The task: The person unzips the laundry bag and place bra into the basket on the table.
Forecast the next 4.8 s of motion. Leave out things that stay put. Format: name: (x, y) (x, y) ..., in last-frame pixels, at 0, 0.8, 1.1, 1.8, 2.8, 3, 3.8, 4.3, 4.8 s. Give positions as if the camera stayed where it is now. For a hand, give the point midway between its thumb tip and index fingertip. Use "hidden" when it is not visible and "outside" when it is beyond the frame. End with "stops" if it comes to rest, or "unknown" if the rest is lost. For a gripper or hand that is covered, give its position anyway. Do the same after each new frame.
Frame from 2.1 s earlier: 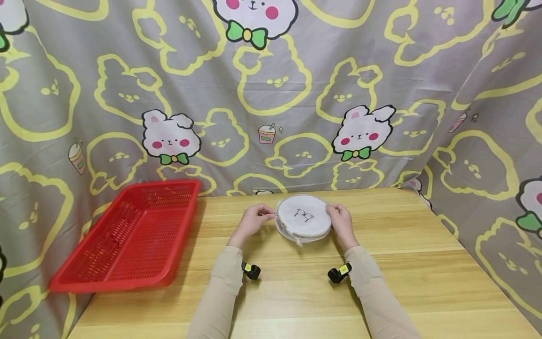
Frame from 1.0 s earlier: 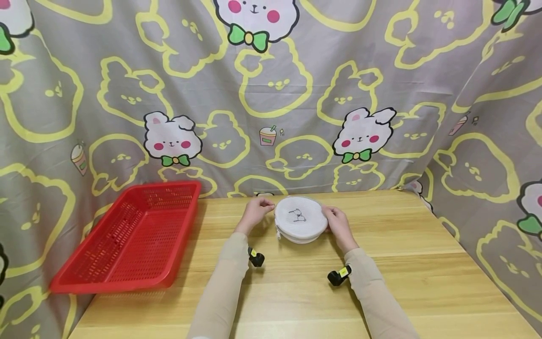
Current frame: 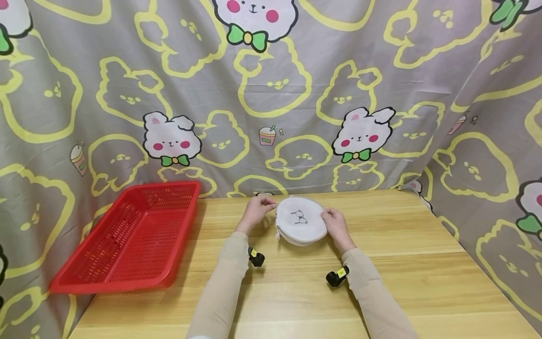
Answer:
left hand: (276, 206) (276, 209) (276, 209) (276, 211) (277, 214) (278, 215) (280, 217) (278, 214) (275, 212)

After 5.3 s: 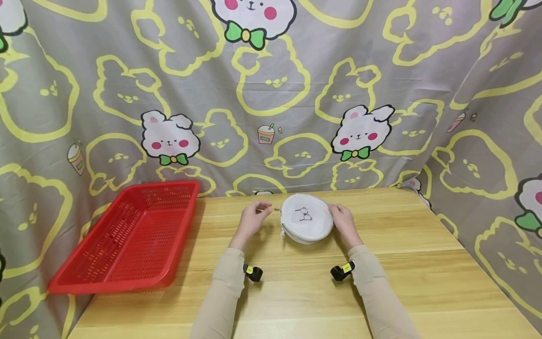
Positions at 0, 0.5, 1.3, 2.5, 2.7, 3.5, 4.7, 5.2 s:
left hand: (271, 208) (279, 204) (317, 231) (316, 239) (314, 239) (310, 233) (294, 208) (283, 200)
right hand: (331, 207) (338, 208) (331, 215) (327, 219) stops

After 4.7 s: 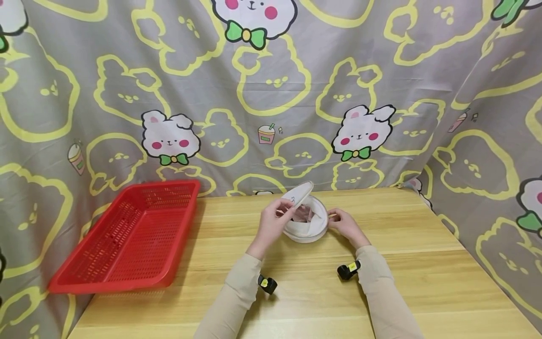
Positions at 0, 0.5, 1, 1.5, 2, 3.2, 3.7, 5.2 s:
left hand: (295, 208) (283, 201) (269, 196) (257, 199) (248, 204) (238, 210) (237, 216) (234, 212)

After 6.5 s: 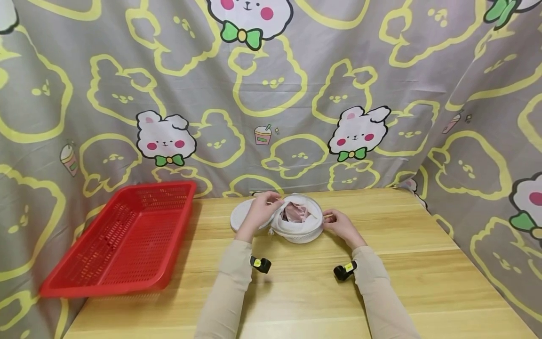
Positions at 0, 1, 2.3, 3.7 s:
left hand: (282, 199) (290, 210) (294, 216) (285, 221)

